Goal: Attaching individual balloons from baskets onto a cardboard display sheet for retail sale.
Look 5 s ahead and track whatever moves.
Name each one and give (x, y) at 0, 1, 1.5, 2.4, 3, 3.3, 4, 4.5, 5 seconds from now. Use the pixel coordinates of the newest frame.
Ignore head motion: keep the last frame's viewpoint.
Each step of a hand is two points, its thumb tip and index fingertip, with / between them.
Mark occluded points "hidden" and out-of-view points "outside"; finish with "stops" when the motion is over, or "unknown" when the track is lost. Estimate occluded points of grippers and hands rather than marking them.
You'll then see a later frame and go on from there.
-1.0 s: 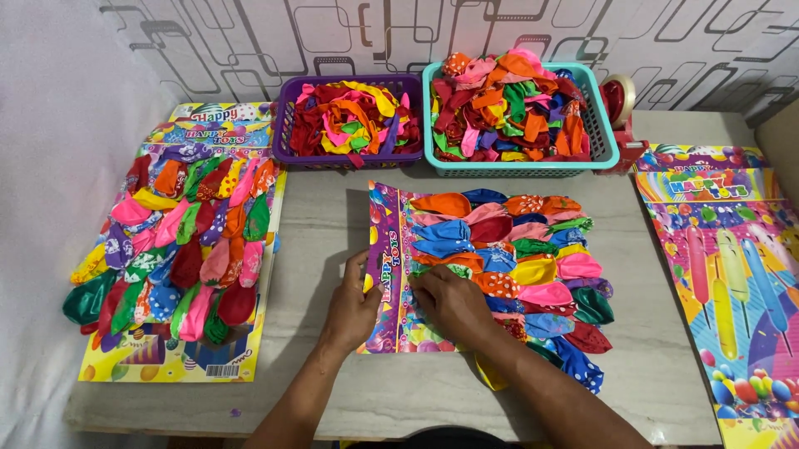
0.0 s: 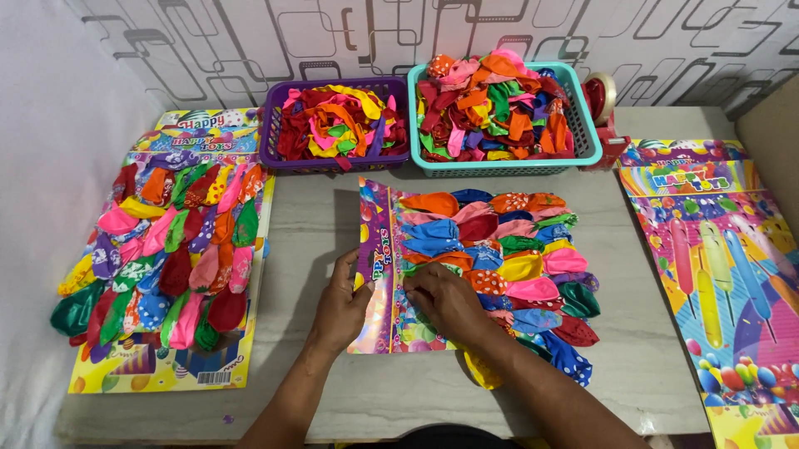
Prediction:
dark red balloon: hidden (421, 292) (426, 289) (438, 294) stops
green patterned balloon: hidden hidden hidden hidden hidden hidden hidden (499, 127) (493, 213)
left hand: (366, 282)/(364, 247) (367, 287)/(353, 257) (360, 292)/(348, 263) (412, 271)/(397, 235) (408, 244)/(404, 213) (390, 241)/(393, 218) (390, 244)/(396, 226) (391, 245)/(394, 226) (383, 234)/(392, 218)
right hand: (409, 287)/(407, 283) (426, 301)/(420, 272) (438, 286)/(442, 270) (485, 259)/(486, 228) (477, 266)/(483, 234) (533, 220)/(525, 204) (521, 139)/(509, 130) (505, 129)/(504, 126) (502, 207)/(507, 195)

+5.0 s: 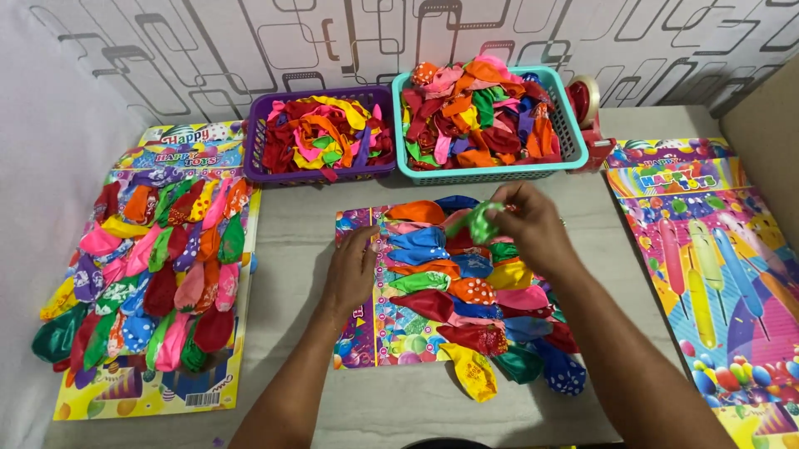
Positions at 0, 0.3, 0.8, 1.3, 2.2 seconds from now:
green patterned balloon: (481, 222) (474, 207) (516, 130) stops
orange balloon: (476, 158) (476, 158) (476, 152) (477, 164) (441, 301)
left hand: (372, 245)/(380, 229) (397, 250)/(404, 236) (409, 200)/(411, 180) (409, 226)/(408, 208) (399, 307)/(405, 297)
right hand: (489, 216)/(494, 203) (488, 199)/(490, 191) (464, 165)/(464, 149) (485, 165)/(478, 152) (470, 300)/(455, 288)

